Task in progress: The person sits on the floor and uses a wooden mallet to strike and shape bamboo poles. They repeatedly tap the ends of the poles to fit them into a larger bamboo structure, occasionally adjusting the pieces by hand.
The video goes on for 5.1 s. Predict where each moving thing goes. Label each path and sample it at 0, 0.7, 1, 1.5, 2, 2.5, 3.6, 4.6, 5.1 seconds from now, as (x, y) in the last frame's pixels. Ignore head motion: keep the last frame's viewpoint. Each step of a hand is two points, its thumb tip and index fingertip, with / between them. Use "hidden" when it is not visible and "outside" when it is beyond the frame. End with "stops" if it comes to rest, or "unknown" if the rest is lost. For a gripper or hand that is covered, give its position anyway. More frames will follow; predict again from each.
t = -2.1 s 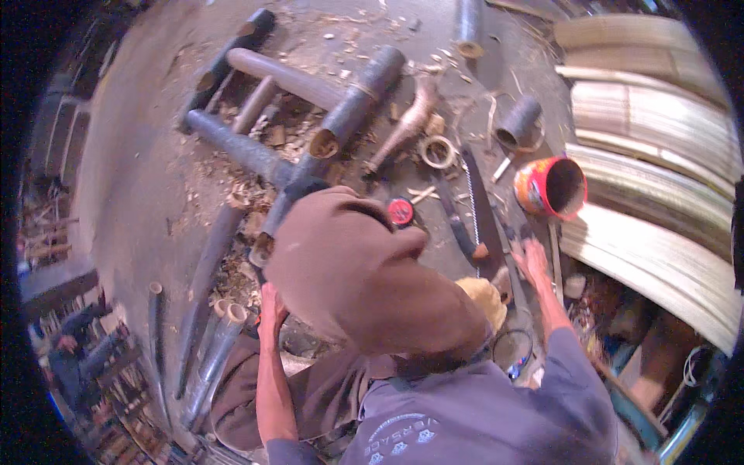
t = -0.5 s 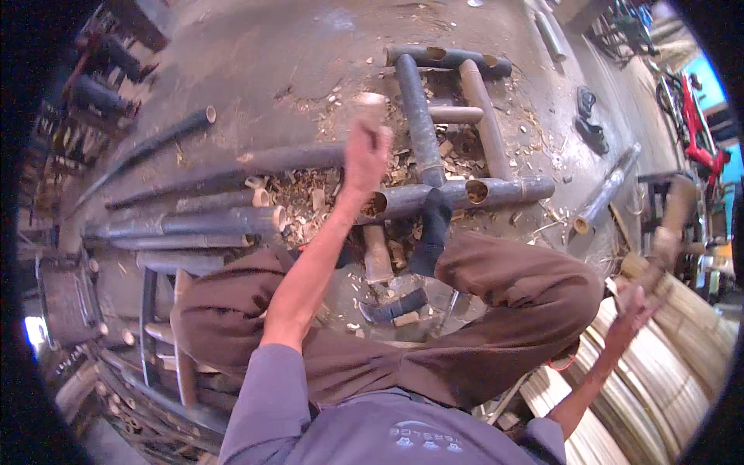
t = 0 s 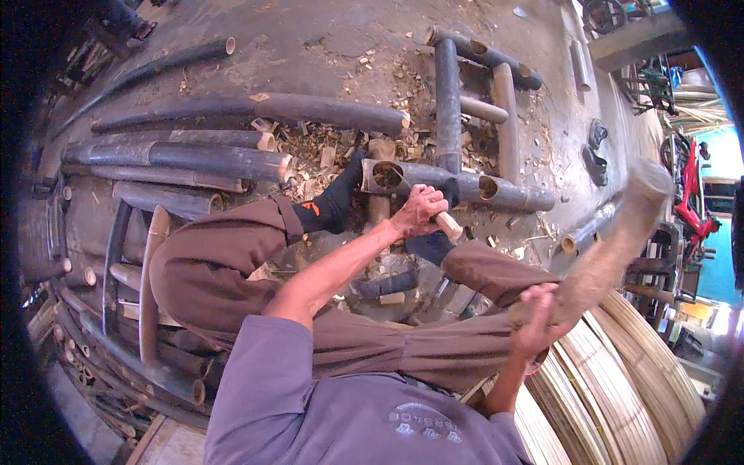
curved wooden mallet: (602, 260) (517, 261) (494, 247) (450, 185) (491, 204) (486, 212) (506, 205) (498, 219) (476, 198)
chisel with pale wooden handle: (438, 217) (424, 211) (420, 210) (418, 178) (428, 207) (422, 207) (415, 179) (421, 207) (428, 206)
left hand: (440, 224)/(441, 213) (436, 212)/(429, 208) (430, 213)/(427, 206) (435, 182)/(429, 175) (446, 206)/(441, 192) (435, 204)/(426, 201) (424, 182)/(417, 172) (430, 206)/(427, 199) (432, 204)/(430, 197)
right hand: (546, 295)/(556, 287) (454, 282)/(473, 268) (434, 277)/(458, 264) (441, 232)/(471, 217) (460, 247)/(491, 228) (458, 255)/(489, 239) (439, 231)/(469, 209) (448, 258)/(479, 241) (454, 242)/(481, 222)

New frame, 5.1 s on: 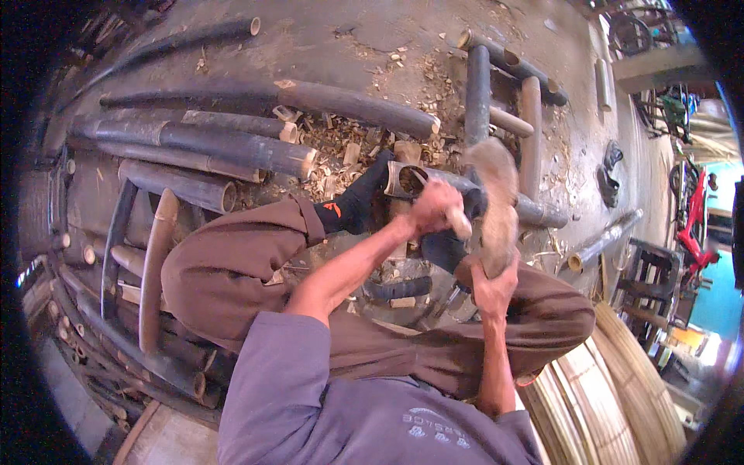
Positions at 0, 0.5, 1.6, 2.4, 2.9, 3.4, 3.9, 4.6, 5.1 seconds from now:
curved wooden mallet: (499, 212) (482, 226) (501, 188) (505, 176) (518, 162) (511, 183) (499, 190) (532, 164) (512, 143)
chisel with pale wooden handle: (452, 215) (451, 212) (458, 194) (461, 196) (454, 157) (464, 167) (465, 176) (437, 115) (446, 127)
left hand: (457, 214)/(456, 207) (452, 211)/(453, 206) (465, 192)/(460, 186) (468, 188)/(462, 184) (459, 163)/(452, 153) (473, 176)/(464, 169) (470, 175)/(460, 171) (460, 118)/(451, 120) (466, 128)/(452, 140)
right hand: (478, 257)/(505, 240) (460, 270)/(488, 257) (483, 235)/(507, 219) (489, 221)/(513, 205) (478, 210)/(502, 195) (490, 229)/(511, 212) (487, 237)/(509, 219) (515, 209)/(528, 195) (503, 184)/(512, 174)

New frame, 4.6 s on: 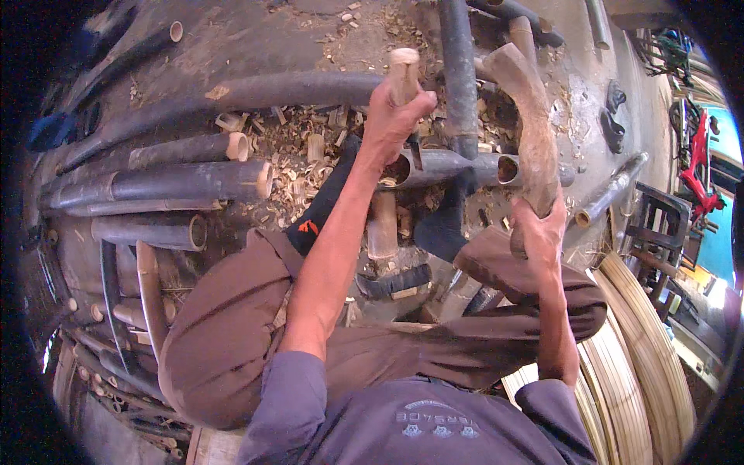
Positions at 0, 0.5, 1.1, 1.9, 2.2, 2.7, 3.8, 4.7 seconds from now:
curved wooden mallet: (537, 139) (508, 110) (509, 122) (586, 82) (570, 81) (476, 143) (497, 151) (429, 95)
chisel with pale wooden handle: (406, 91) (421, 99) (425, 107) (419, 105) (419, 117) (430, 163) (382, 107) (386, 133)
left hand: (437, 91)/(425, 93) (447, 99)/(431, 112) (447, 110)/(432, 124) (439, 107)/(430, 122) (438, 127)/(431, 136) (450, 165)/(446, 151) (411, 101)/(398, 110) (405, 130)/(401, 119)
right hand: (519, 200)/(533, 177) (501, 165)/(511, 148) (501, 174)/(515, 153) (525, 112)/(537, 98) (516, 118)/(537, 85) (502, 215)/(529, 171) (485, 215)/(514, 181) (476, 154)/(487, 106)

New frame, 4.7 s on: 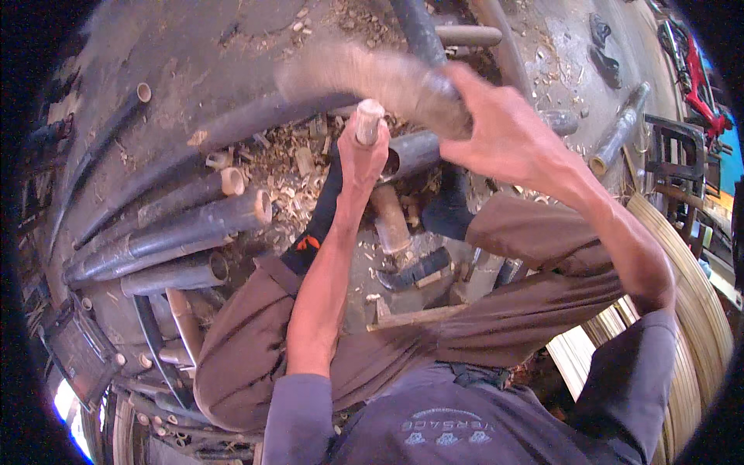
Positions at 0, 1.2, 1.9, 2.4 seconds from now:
curved wooden mallet: (389, 84) (390, 121) (474, 149) (507, 170)
chisel with pale wooden handle: (367, 128) (370, 143) (439, 164) (446, 172)
left hand: (385, 120)/(379, 109) (394, 133)/(391, 133) (446, 154)/(436, 153) (450, 174)/(442, 165)
right hand: (454, 134)/(455, 77) (454, 184)/(455, 121) (486, 218)/(514, 165) (503, 228)/(525, 196)

